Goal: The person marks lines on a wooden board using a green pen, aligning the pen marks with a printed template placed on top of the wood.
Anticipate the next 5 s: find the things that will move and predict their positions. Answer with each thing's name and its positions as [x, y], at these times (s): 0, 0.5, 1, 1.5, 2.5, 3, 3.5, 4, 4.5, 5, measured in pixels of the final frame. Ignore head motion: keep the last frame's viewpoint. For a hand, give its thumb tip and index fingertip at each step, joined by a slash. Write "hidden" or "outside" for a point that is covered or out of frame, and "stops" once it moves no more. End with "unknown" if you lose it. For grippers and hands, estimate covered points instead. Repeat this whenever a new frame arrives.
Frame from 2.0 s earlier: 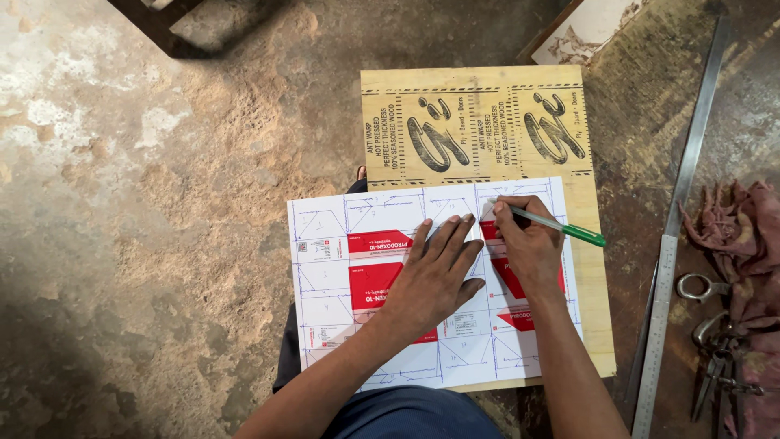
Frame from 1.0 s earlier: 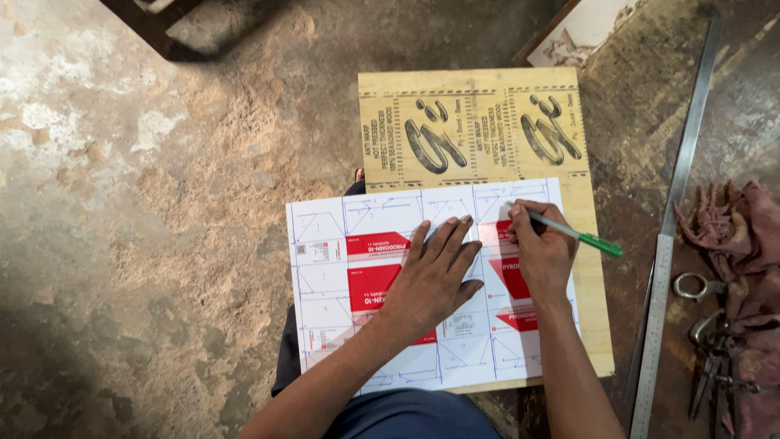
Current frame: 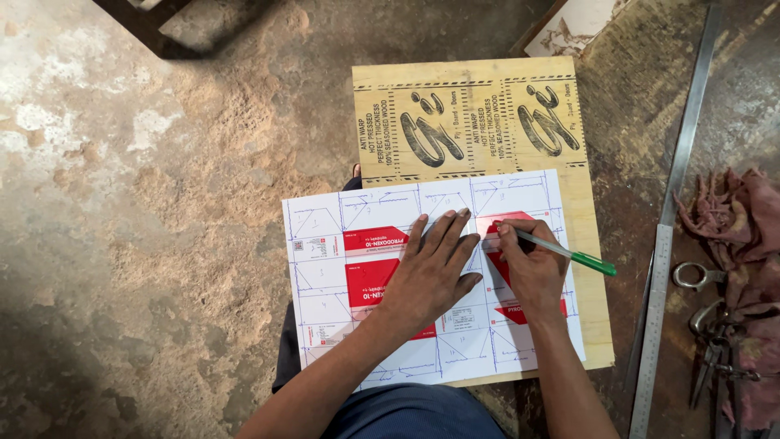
green pen: [556, 248] [559, 245] [593, 260] [568, 263] [562, 250] [568, 279] [568, 276] [578, 318] [579, 324] [585, 329]
left hand: [479, 278]/[472, 235] [479, 279]/[473, 236] [480, 270]/[473, 226] [476, 257]/[468, 216] [476, 258]/[468, 215] [477, 257]/[468, 216] [483, 297]/[478, 252] [498, 315]/[495, 262] stops
right hand: [505, 225]/[505, 223] [506, 228]/[506, 226] [534, 233]/[535, 230] [514, 240]/[515, 236] [513, 230]/[514, 229] [513, 255]/[514, 253] [517, 253]/[517, 251] [528, 288]/[531, 282] [522, 292]/[524, 287] [531, 298]/[533, 294]

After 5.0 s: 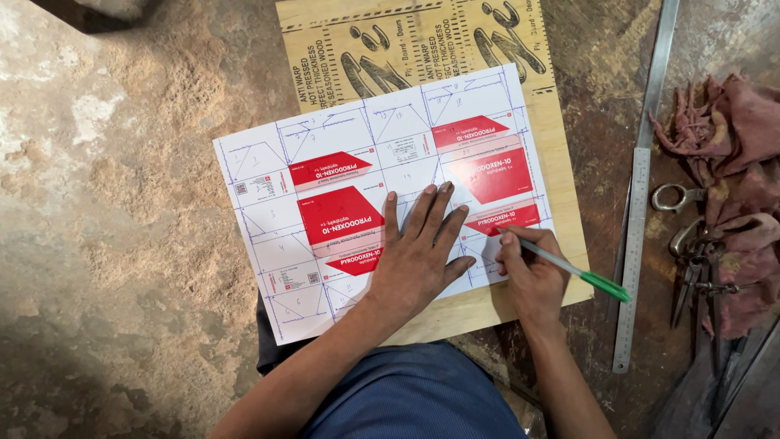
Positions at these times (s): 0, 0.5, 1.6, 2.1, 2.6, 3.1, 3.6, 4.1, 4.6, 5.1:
green pen: [564, 265] [563, 287] [547, 299] [552, 297] [571, 307] [569, 305] [570, 308] [592, 307] [588, 136] [586, 136]
right hand: [507, 241]/[509, 237] [505, 261]/[508, 256] [489, 273]/[492, 266] [493, 272]/[494, 265] [515, 278]/[518, 270] [511, 277]/[513, 269] [513, 277]/[516, 270] [537, 264]/[539, 258] [532, 123]/[534, 118] [528, 123]/[531, 122]

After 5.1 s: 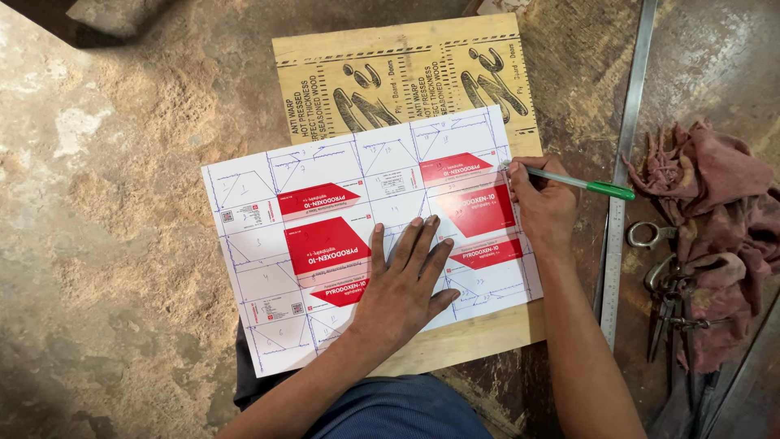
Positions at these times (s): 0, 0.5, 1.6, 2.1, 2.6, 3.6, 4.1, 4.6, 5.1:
green pen: [569, 180] [573, 176] [567, 160] [583, 258] [585, 259] [586, 274] [591, 266] [564, 322] [566, 329]
red and white printed template sheet: [373, 237] [373, 237] [373, 237] [373, 237] [373, 237] [373, 237] [373, 237] [382, 251] [384, 257]
plywood board with black lettering: [424, 195] [424, 195] [424, 195] [424, 195] [424, 195] [424, 195] [424, 195] [431, 210] [400, 268]
left hand: [456, 295]/[445, 242] [457, 295]/[445, 242] [456, 295]/[444, 242] [458, 293]/[446, 242] [457, 295]/[445, 242] [456, 295]/[444, 242] [457, 292]/[446, 240] [241, 288]/[200, 263] [235, 182]/[222, 149]
right hand: [515, 165]/[518, 164] [518, 161]/[520, 159] [515, 148]/[518, 146] [530, 232]/[533, 231] [535, 232]/[536, 231] [533, 244]/[534, 241] [533, 243]/[538, 242] [557, 277]/[562, 258] [570, 292]/[581, 264]

